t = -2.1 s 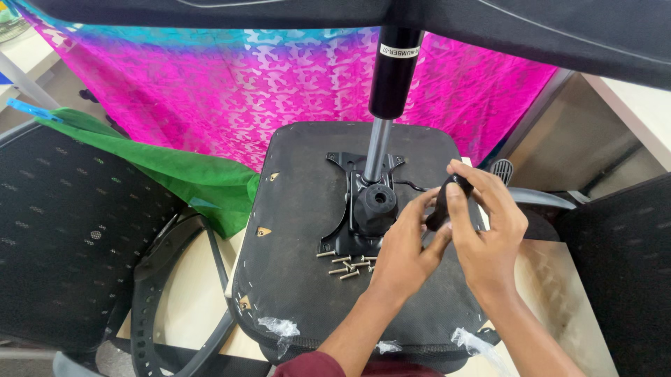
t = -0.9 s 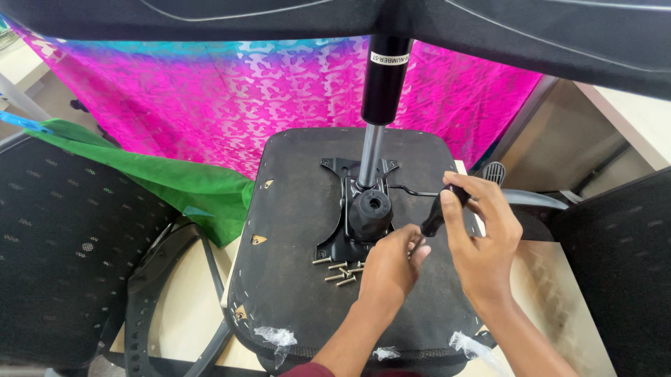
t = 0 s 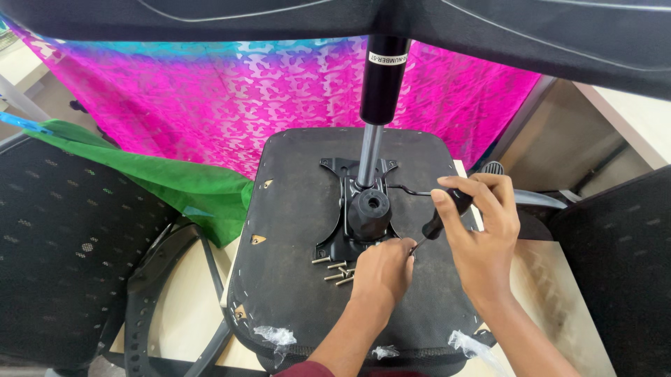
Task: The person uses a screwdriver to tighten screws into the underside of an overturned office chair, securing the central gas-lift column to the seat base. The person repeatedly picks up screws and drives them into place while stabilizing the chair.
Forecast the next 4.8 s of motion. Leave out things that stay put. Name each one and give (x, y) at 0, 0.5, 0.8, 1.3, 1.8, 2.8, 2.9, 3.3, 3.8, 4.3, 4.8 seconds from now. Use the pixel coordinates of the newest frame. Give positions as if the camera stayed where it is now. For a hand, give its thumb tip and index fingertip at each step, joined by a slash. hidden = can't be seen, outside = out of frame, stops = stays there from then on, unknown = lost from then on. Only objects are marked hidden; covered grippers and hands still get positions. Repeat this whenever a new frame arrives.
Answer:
right hand: (439, 192)/(446, 178) (458, 201)/(450, 179) (450, 194)/(447, 175) (452, 194)/(448, 173) (437, 193)/(446, 177) (437, 200)/(440, 183) (444, 199)/(438, 180) (444, 197)/(441, 174) (454, 201)/(449, 172) (447, 198)/(447, 174) (436, 194)/(439, 175)

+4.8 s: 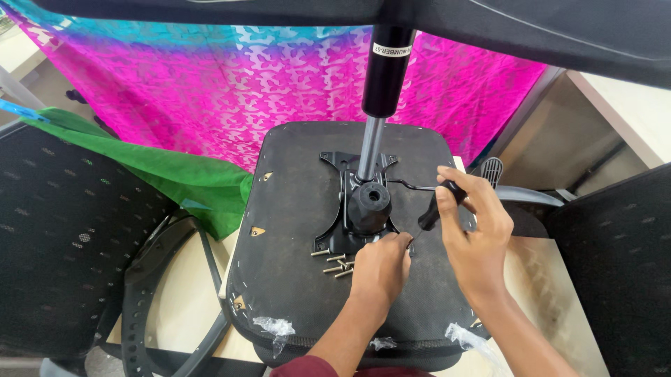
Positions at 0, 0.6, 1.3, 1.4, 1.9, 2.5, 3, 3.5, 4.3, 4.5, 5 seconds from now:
black-handled screwdriver: (434, 210) (432, 212) (437, 209) (435, 209) (436, 208) (386, 198) (349, 188) (339, 193) (336, 195) (335, 195) (327, 197)
silver screw: (320, 252) (320, 252) (320, 252) (320, 252) (320, 252) (319, 259) (311, 234) (312, 241) (321, 240) stops
left hand: (405, 251)/(408, 242) (414, 250)/(409, 243) (400, 244)/(407, 233) (399, 246)/(407, 232) (384, 248)/(388, 241) (324, 260)/(322, 258) (318, 242)/(312, 234) (318, 241)/(316, 231) (324, 243)/(322, 232) stops
right hand: (438, 189)/(442, 170) (437, 192)/(440, 174) (441, 191)/(444, 169) (434, 191)/(441, 169) (437, 184)/(449, 158) (396, 175)/(403, 145) (349, 163)/(354, 133) (337, 165)/(339, 137) (335, 169)/(335, 139) (333, 170)/(335, 139) (329, 170)/(321, 142)

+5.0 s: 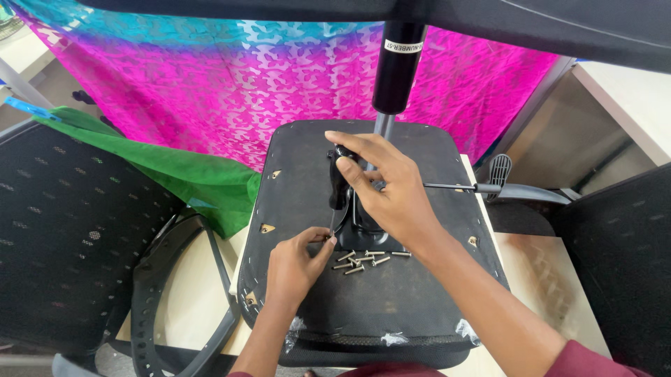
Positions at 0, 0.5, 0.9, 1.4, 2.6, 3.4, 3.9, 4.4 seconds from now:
black-handled screwdriver: (339, 190) (333, 193) (330, 197) (332, 195) (330, 190) (323, 190) (328, 195) (322, 190)
left hand: (333, 238)/(326, 230) (333, 238)/(327, 232) (333, 238)/(328, 230) (333, 237)/(329, 230) (337, 206)/(327, 188) (333, 205)/(322, 184) (339, 212)/(310, 188) (332, 206)/(317, 185)
right hand: (340, 164)/(332, 136) (334, 171)/(323, 140) (322, 181)/(321, 151) (339, 176)/(325, 149) (320, 182)/(318, 153) (324, 180)/(310, 151) (311, 188)/(306, 162) (320, 181)/(310, 155)

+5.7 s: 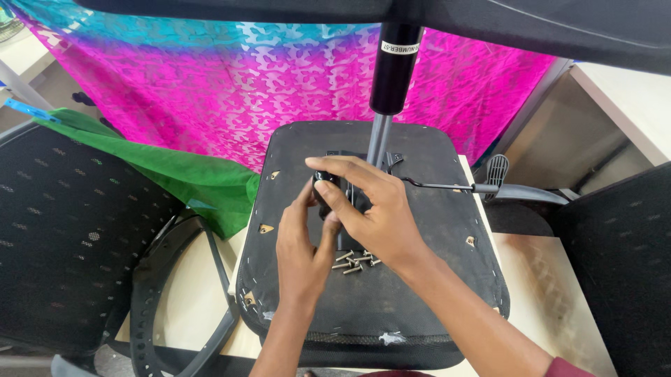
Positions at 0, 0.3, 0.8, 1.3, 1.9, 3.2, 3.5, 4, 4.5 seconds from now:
left hand: (335, 215)/(311, 184) (329, 211)/(321, 191) (337, 214)/(318, 201) (336, 207)/(324, 181) (334, 204)/(325, 190) (331, 215)/(315, 198) (335, 214)/(310, 186) (335, 208)/(327, 188) (343, 217)/(320, 177)
right hand: (321, 190)/(312, 163) (327, 182)/(314, 155) (312, 192)/(307, 164) (332, 177)/(319, 145) (323, 176)/(311, 150) (314, 195)/(309, 165) (319, 192)/(310, 162) (320, 187)/(316, 154) (321, 179)/(313, 145)

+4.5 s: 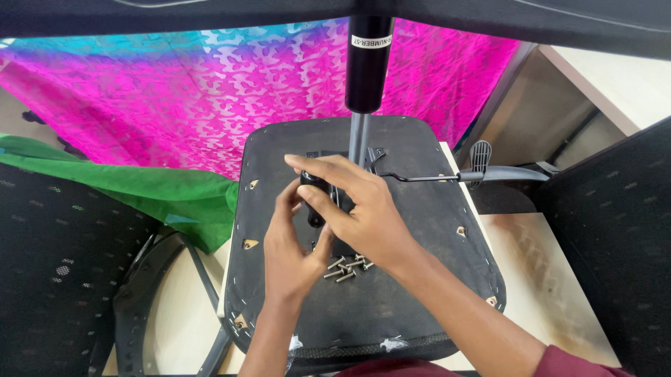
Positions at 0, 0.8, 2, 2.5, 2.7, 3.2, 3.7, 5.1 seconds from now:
left hand: (329, 225)/(300, 185) (327, 221)/(302, 199) (323, 217)/(296, 181) (322, 222)/(303, 201) (323, 221)/(283, 180) (321, 221)/(297, 195) (319, 221)/(304, 197) (322, 223)/(296, 195)
right hand: (300, 191)/(288, 155) (299, 200)/(296, 177) (306, 193)/(296, 157) (298, 203)/(295, 173) (302, 193)/(289, 157) (297, 204)/(293, 177) (294, 202)/(295, 174) (293, 205)/(285, 181)

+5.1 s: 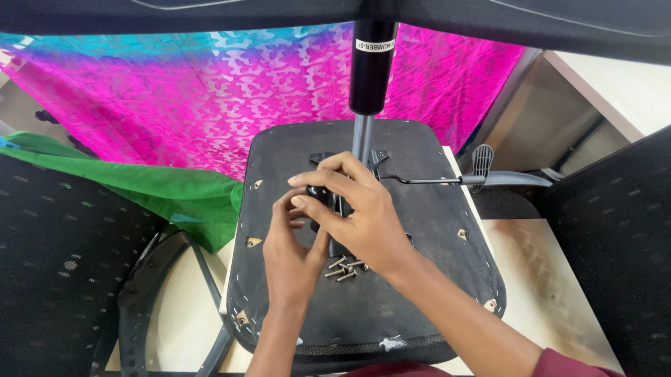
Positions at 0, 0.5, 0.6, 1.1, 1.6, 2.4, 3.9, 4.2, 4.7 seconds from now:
left hand: (326, 221)/(301, 194) (326, 218)/(308, 197) (322, 212)/(307, 192) (326, 222)/(300, 192) (326, 220)/(312, 197) (320, 213)/(309, 194) (326, 220)/(309, 204) stops
right hand: (299, 202)/(292, 178) (309, 194)/(297, 171) (314, 191)/(298, 165) (304, 199)/(299, 177) (307, 194)/(298, 171) (312, 189)/(296, 166) (313, 190)/(299, 163) (306, 203)/(301, 175) (309, 192)/(296, 165)

